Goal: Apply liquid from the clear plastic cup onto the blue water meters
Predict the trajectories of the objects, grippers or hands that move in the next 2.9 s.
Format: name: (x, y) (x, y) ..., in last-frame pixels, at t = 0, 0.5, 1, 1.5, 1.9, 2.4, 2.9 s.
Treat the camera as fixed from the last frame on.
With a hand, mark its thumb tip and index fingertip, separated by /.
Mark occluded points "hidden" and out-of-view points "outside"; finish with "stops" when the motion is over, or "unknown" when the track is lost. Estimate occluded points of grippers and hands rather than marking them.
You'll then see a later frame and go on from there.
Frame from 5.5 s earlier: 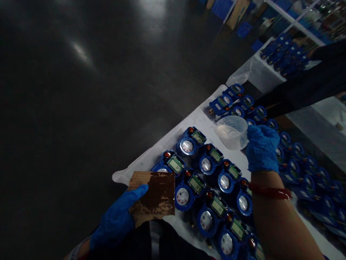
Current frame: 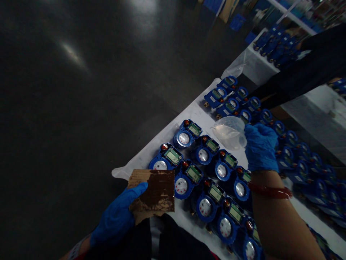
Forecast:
left hand: (141, 204)/(141, 187) (139, 210)/(144, 189) (138, 208)/(141, 186) (141, 210)/(142, 188) (141, 211)/(143, 189) stops

